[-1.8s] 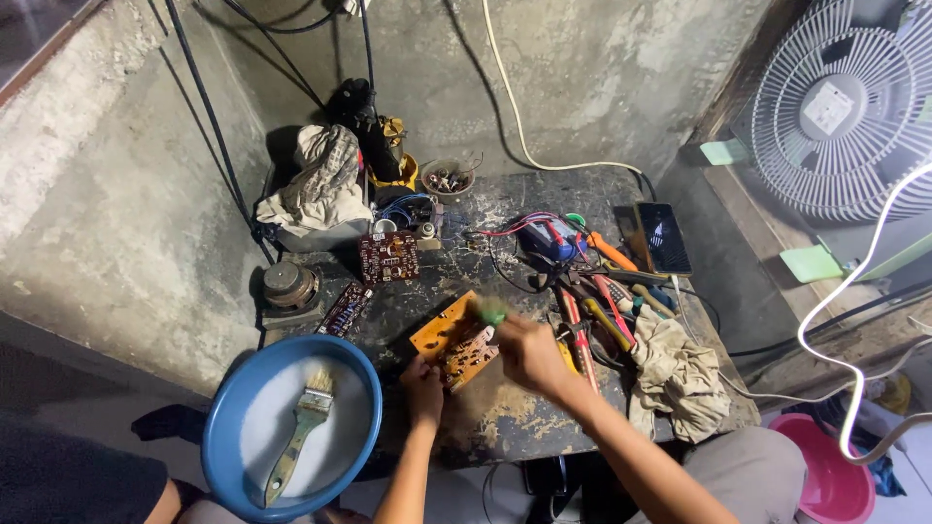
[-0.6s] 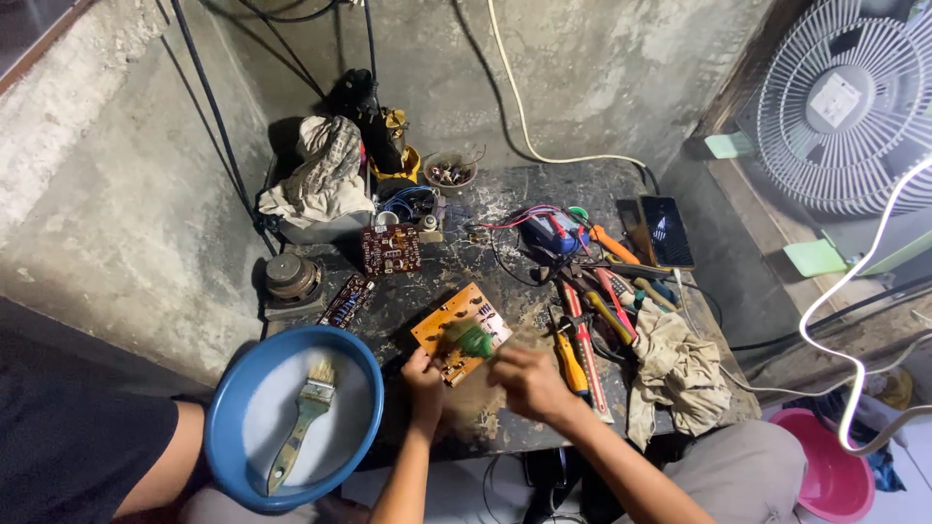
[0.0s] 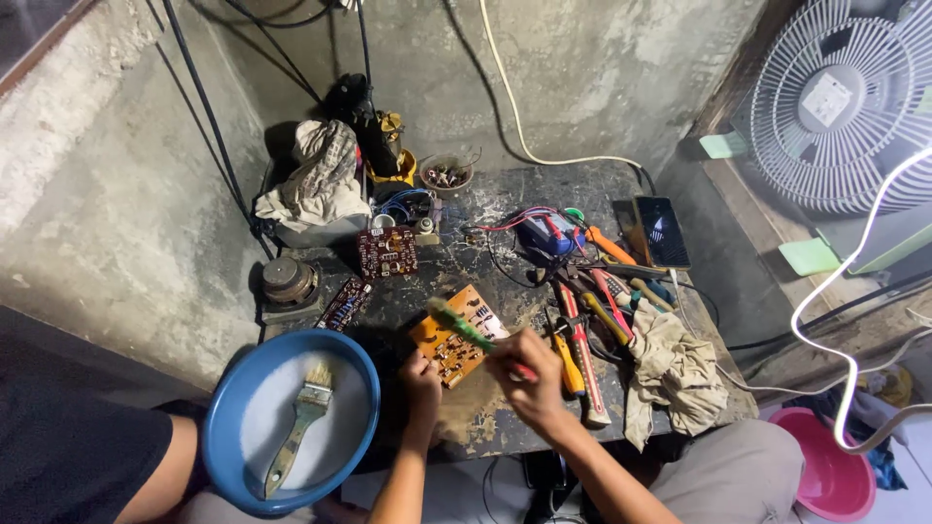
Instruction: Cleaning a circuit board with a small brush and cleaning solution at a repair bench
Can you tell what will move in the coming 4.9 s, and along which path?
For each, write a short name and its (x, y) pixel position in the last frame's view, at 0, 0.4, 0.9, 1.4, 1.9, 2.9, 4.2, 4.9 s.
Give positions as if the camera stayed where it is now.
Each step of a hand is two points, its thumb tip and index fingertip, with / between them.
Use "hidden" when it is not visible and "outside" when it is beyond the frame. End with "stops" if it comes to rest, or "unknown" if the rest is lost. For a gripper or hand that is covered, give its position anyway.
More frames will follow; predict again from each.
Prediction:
green paintbrush with red tip: (479, 339) (487, 391) (472, 385) (487, 335) (514, 328) (542, 352) (542, 348) (535, 355)
left hand: (433, 365)/(428, 375) (434, 365)/(437, 356) (426, 378)/(432, 348) (435, 364)/(434, 352) (435, 360)/(426, 345) stops
right hand: (489, 359)/(492, 359) (500, 412)/(509, 420) (481, 408)/(491, 417) (494, 351)/(501, 354) (530, 345)/(540, 347) (560, 358)/(560, 357) (576, 351)/(585, 357) (567, 359)/(576, 361)

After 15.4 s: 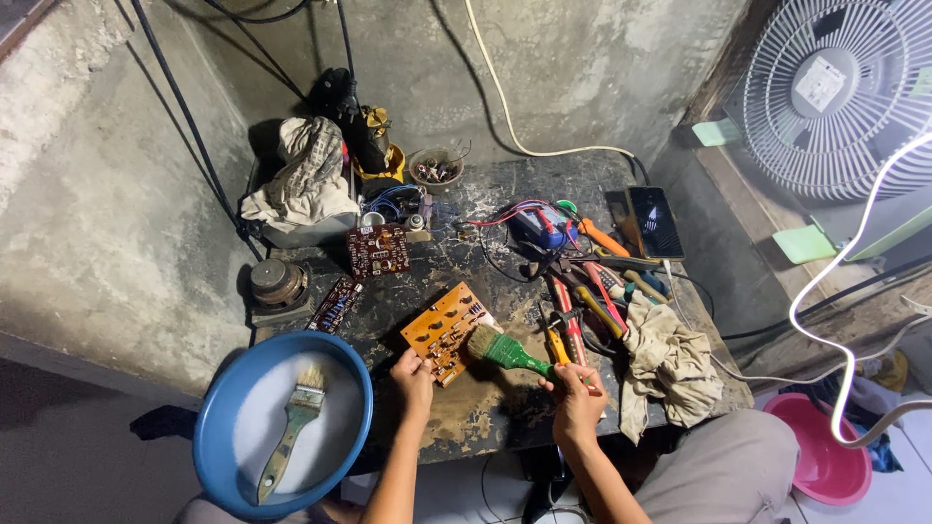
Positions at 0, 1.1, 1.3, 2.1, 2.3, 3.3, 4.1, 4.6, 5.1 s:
green paintbrush with red tip: (524, 360) (523, 359) (533, 355) (540, 333) (485, 377) (467, 399) (468, 375) (462, 382) (459, 381)
right hand: (560, 365)/(566, 372) (557, 367)/(558, 370) (561, 364)/(564, 363) (551, 361)/(550, 357) (501, 418)/(494, 412) (484, 435)/(480, 435) (487, 410)/(486, 411) (480, 418)/(477, 412) (476, 419)/(479, 417)

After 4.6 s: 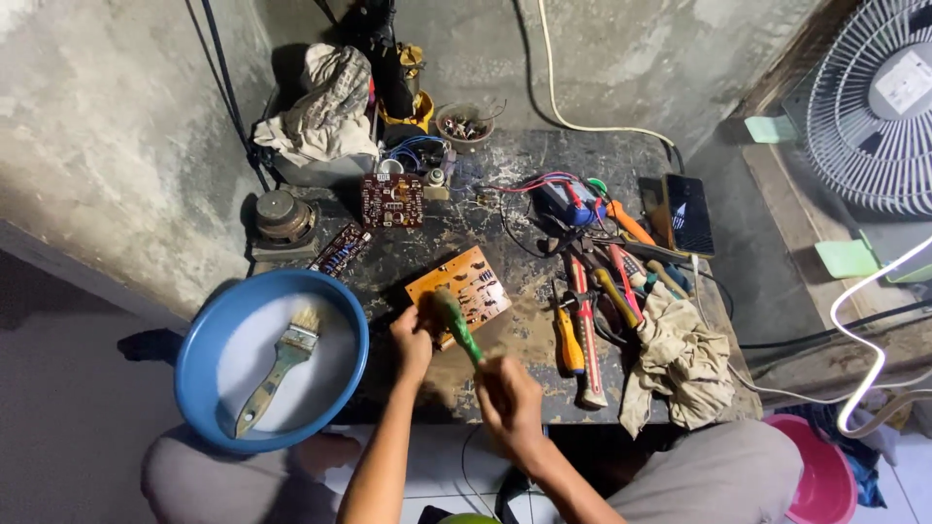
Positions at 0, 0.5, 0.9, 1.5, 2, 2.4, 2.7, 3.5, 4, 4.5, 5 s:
green paintbrush with red tip: (469, 342) (465, 341) (505, 334) (532, 345) (526, 356) (509, 359) (511, 362) (534, 337) (499, 349) (524, 329) (525, 342)
left hand: (425, 333)/(433, 305) (425, 331)/(433, 304) (429, 321)/(435, 308) (428, 319)/(423, 326) (429, 320)/(426, 326) (429, 320)/(436, 311) (432, 319)/(421, 307) (431, 316)/(426, 300) (436, 314)/(423, 300) (435, 315)/(430, 300) (436, 319)/(425, 305)
right hand: (482, 383)/(481, 376) (478, 383)/(481, 382) (517, 366)/(518, 367) (576, 361)/(578, 364) (563, 372)/(566, 376) (551, 378)/(555, 384) (549, 374)/(551, 379) (565, 358)/(570, 363) (532, 364)/(536, 368) (561, 339)/(566, 343) (563, 353)/(568, 353)

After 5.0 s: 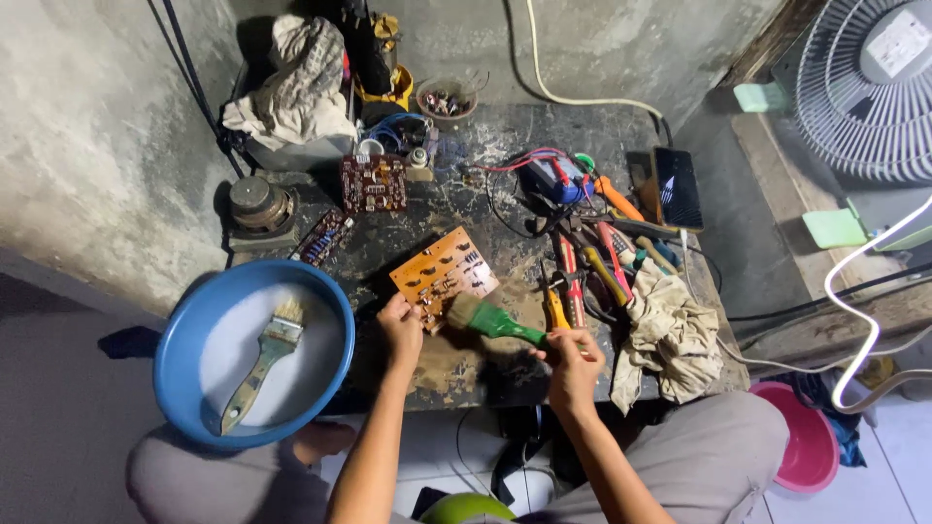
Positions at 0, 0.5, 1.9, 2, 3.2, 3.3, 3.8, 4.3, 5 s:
green paintbrush with red tip: (511, 327) (460, 358) (509, 325) (498, 330) (528, 374) stops
right hand: (550, 337)/(554, 337) (475, 407)/(472, 405) (492, 320)/(487, 282) (484, 328)/(481, 281) (470, 347)/(459, 295) (470, 347)/(461, 294) (470, 342)/(478, 294) (471, 342)/(465, 296) (469, 344)/(465, 296)

